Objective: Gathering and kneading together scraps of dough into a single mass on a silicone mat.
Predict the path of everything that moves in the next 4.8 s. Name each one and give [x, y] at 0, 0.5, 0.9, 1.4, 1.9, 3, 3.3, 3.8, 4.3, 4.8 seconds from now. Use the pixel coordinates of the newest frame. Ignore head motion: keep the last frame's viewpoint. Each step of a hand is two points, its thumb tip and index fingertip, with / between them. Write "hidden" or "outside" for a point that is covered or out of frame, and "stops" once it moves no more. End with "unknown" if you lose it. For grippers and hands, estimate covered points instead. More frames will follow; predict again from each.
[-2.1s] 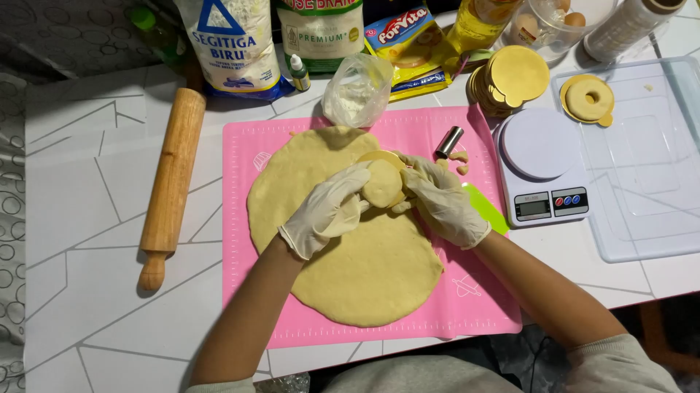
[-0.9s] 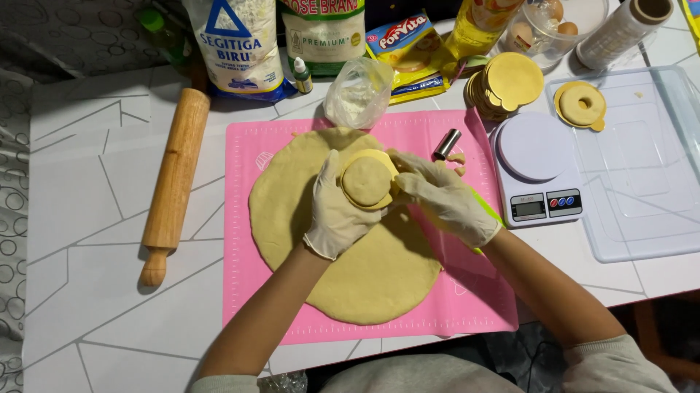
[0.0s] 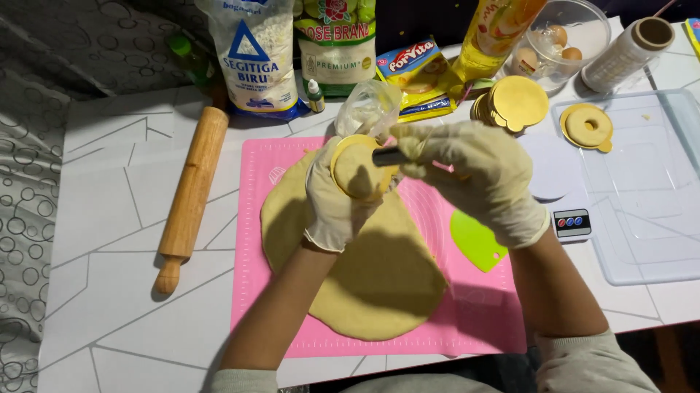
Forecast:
small metal tube cutter: [390, 156] [380, 169] [377, 169] [377, 171] [383, 159] [388, 169] [379, 167] stops
left hand: [340, 142]/[366, 133] [344, 124]/[388, 126] [344, 135]/[381, 115] [334, 124]/[396, 120] [332, 137]/[383, 132] [348, 139]/[357, 146] [325, 127]/[370, 134] [337, 132]/[364, 152] [331, 127]/[373, 133] [365, 123]/[369, 114]
right hand: [396, 167]/[404, 160] [392, 177]/[389, 161] [390, 184]/[379, 163] [400, 181]/[395, 163] [408, 160]/[412, 148] [391, 174]/[397, 147] [400, 169]/[402, 173] [402, 166]/[403, 168] [399, 167]/[400, 167] [391, 170]/[394, 168]

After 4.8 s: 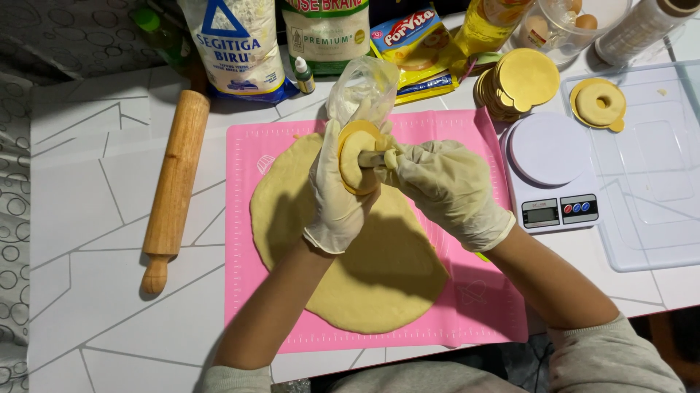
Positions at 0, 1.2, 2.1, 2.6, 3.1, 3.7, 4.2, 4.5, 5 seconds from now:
dough round on a gold cardboard base: [360, 158] [369, 161] [365, 168] [366, 171] [367, 162] [359, 158] [353, 152] [353, 132] [344, 127]
small metal tube cutter: [373, 159] [390, 164] [381, 167] [382, 174] [387, 162] [381, 162] [377, 156] [387, 139] [369, 133]
left hand: [359, 112]/[363, 101] [335, 128]/[376, 113] [350, 112]/[396, 120] [338, 125]/[369, 143] [328, 119]/[397, 131] [331, 106]/[376, 134] [327, 97]/[355, 128] [321, 52]/[366, 86] [319, 54]/[347, 86]
right hand: [389, 162]/[393, 160] [393, 166]/[399, 160] [380, 167]/[381, 152] [405, 179]/[407, 171] [407, 166]/[403, 150] [393, 163]/[393, 151] [394, 164]/[415, 167] [394, 142]/[386, 118] [379, 155]/[388, 124]

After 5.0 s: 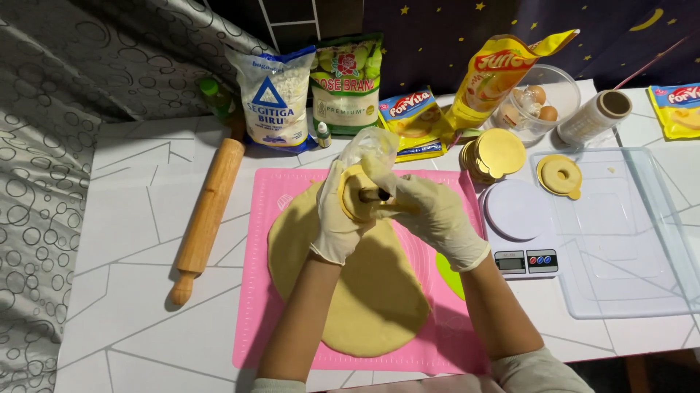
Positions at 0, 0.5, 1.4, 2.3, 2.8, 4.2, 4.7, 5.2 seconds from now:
dough round on a gold cardboard base: [358, 194] [358, 190] [365, 193] [373, 200] [378, 199] [358, 191] stops
small metal tube cutter: [374, 195] [378, 194] [383, 197] [388, 188] [395, 179] [444, 197] stops
left hand: [345, 145]/[362, 168] [352, 155]/[364, 171] [363, 159]/[369, 167] [360, 157]/[392, 167] [383, 170]/[397, 169] [348, 155]/[367, 155] [348, 149]/[369, 158] [345, 149]/[372, 154]
right hand: [380, 212]/[389, 191] [386, 202]/[387, 191] [389, 205]/[393, 184] [386, 200]/[391, 175] [401, 165]/[403, 160] [446, 180]/[436, 208] [467, 183]/[456, 215] [454, 195]/[452, 214]

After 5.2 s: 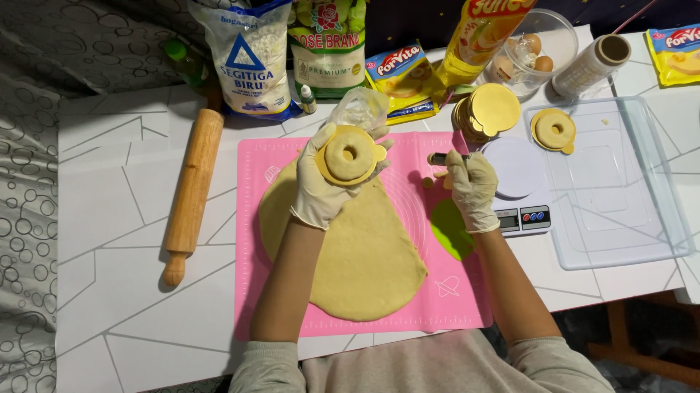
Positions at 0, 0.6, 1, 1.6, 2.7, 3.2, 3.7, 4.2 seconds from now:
dough round on a gold cardboard base: [349, 155] [350, 156] [348, 156] [348, 157] [347, 156] [341, 154] [343, 160] [394, 181]
small metal tube cutter: [442, 159] [444, 162] [439, 161] [437, 161] [458, 149] [435, 144] [428, 140] [433, 139]
left hand: [332, 110]/[362, 114] [334, 118]/[367, 116] [330, 121]/[364, 119] [334, 117]/[364, 118] [332, 117]/[355, 119] [323, 125]/[350, 130] [317, 100]/[334, 118] [367, 151]/[371, 157]
right hand: [448, 157]/[446, 177] [455, 156]/[449, 171] [434, 156]/[435, 165] [440, 156]/[437, 170] [430, 152]/[437, 152] [432, 159]/[440, 154] [434, 147]/[437, 135] [424, 166]/[417, 172]

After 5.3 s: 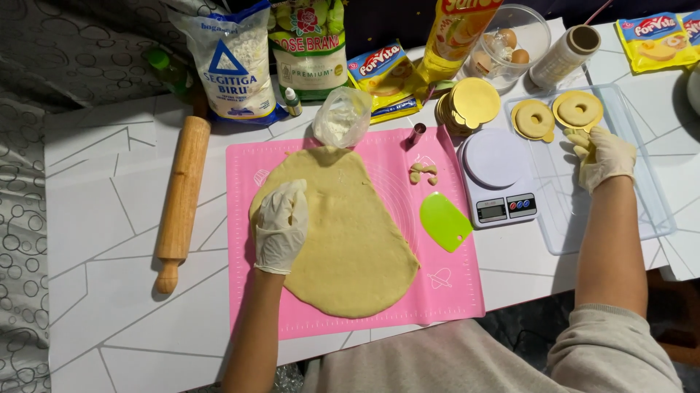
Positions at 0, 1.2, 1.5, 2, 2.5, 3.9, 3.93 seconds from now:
green plastic dough scraper: [445, 222] [445, 222] [445, 222] [439, 214] [433, 215] [426, 206] [426, 205]
left hand: [296, 196]/[299, 183] [335, 218]/[330, 185] [370, 226]/[351, 189] [396, 226]/[369, 184] [407, 224]/[384, 182] [432, 226]/[407, 183] [431, 220]/[409, 187]
right hand: [587, 132]/[579, 125] [595, 112]/[594, 136] [445, 193]/[453, 192] [431, 242]/[449, 192] [427, 244]/[443, 198] [434, 238]/[430, 196] [434, 238]/[430, 192]

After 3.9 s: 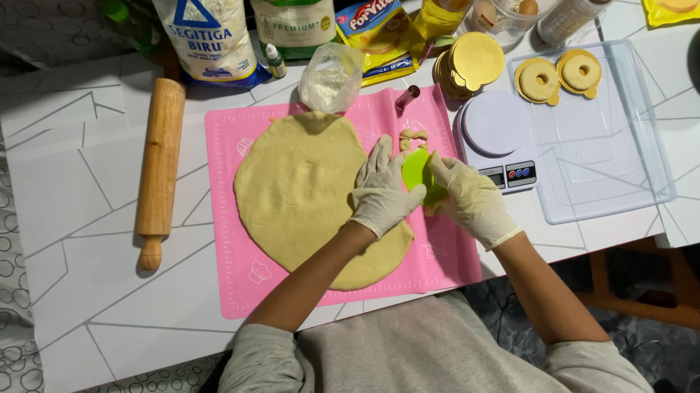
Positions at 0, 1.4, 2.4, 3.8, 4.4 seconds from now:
green plastic dough scraper: [421, 176] [405, 164] [364, 129] hidden [292, 124]
left hand: [426, 191]/[403, 156] [319, 132]/[270, 112] [262, 121]/[264, 103] [222, 115]/[229, 94] [219, 116]/[230, 96]
right hand: [428, 209]/[426, 161] [410, 168]/[418, 173] [374, 130]/[373, 124] [276, 107]/[276, 104] [309, 119]/[302, 119]

